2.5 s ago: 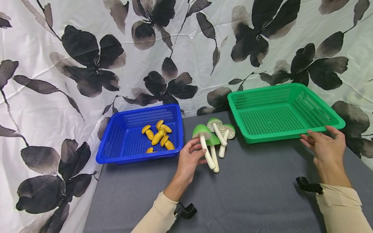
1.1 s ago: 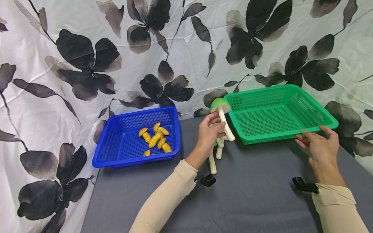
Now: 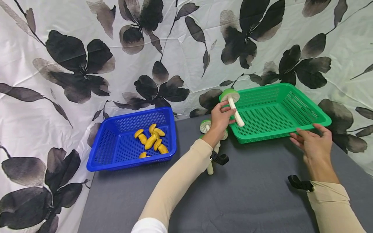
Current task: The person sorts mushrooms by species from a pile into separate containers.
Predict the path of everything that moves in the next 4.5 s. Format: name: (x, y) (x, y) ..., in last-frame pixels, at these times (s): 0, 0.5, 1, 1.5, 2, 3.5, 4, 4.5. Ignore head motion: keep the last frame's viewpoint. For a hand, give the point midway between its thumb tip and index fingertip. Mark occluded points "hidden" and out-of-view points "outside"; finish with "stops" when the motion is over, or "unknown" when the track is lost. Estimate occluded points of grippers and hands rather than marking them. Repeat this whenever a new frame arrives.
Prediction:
green-capped toy mushroom: (232, 105) (237, 106) (254, 114) stops
green-capped toy mushroom: (209, 164) (209, 164) (209, 164) (209, 164) (209, 164) (204, 152) (203, 152) (199, 147)
left hand: (237, 104) (240, 105) (233, 109) (215, 121) (208, 135) (210, 153) (210, 153) (207, 149)

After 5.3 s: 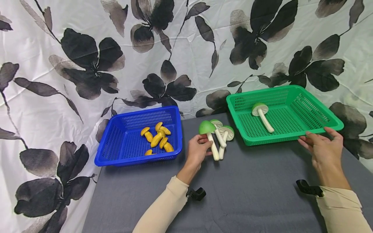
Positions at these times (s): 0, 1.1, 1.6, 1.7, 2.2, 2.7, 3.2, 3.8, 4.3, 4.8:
green-capped toy mushroom: (210, 137) (227, 122) (233, 117) (234, 115) (241, 109) (248, 121) stops
left hand: (216, 139) (233, 124) (238, 118) (240, 116) (246, 110) (247, 113) (230, 116) (216, 126) (213, 131) (216, 131)

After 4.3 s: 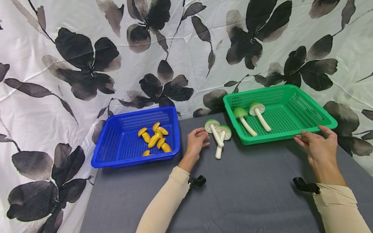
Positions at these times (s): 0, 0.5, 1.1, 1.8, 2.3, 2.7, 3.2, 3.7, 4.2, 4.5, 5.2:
green-capped toy mushroom: (214, 132) (214, 132) (215, 129) (212, 128) (211, 123) (214, 118) (220, 112) (227, 108) (236, 108) (240, 109) (251, 127)
left hand: (211, 131) (213, 131) (218, 130) (216, 130) (216, 124) (218, 119) (224, 113) (232, 109) (241, 108) (245, 108) (238, 113)

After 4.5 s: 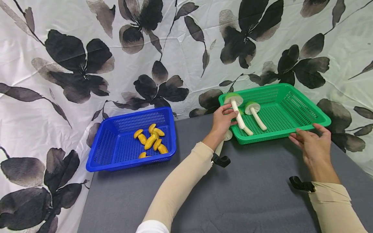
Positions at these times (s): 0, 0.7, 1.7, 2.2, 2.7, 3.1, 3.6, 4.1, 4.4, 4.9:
green-capped toy mushroom: (235, 108) (247, 127) stops
green-capped toy mushroom: (223, 140) (223, 140) (223, 140) (223, 140) (222, 140) (220, 140) (217, 134) (215, 126) (215, 121) (219, 115)
left hand: (240, 107) (233, 112) (217, 128) (220, 135) (226, 139) (225, 140) (222, 135) (220, 128) (220, 122) (224, 115)

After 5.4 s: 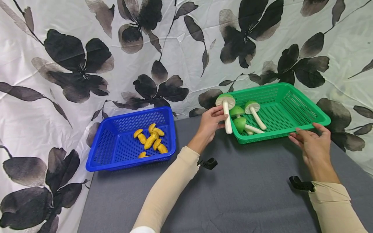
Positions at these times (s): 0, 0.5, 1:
green-capped toy mushroom: (226, 110) (235, 109) (244, 109)
left hand: (232, 111) (241, 108) (250, 109)

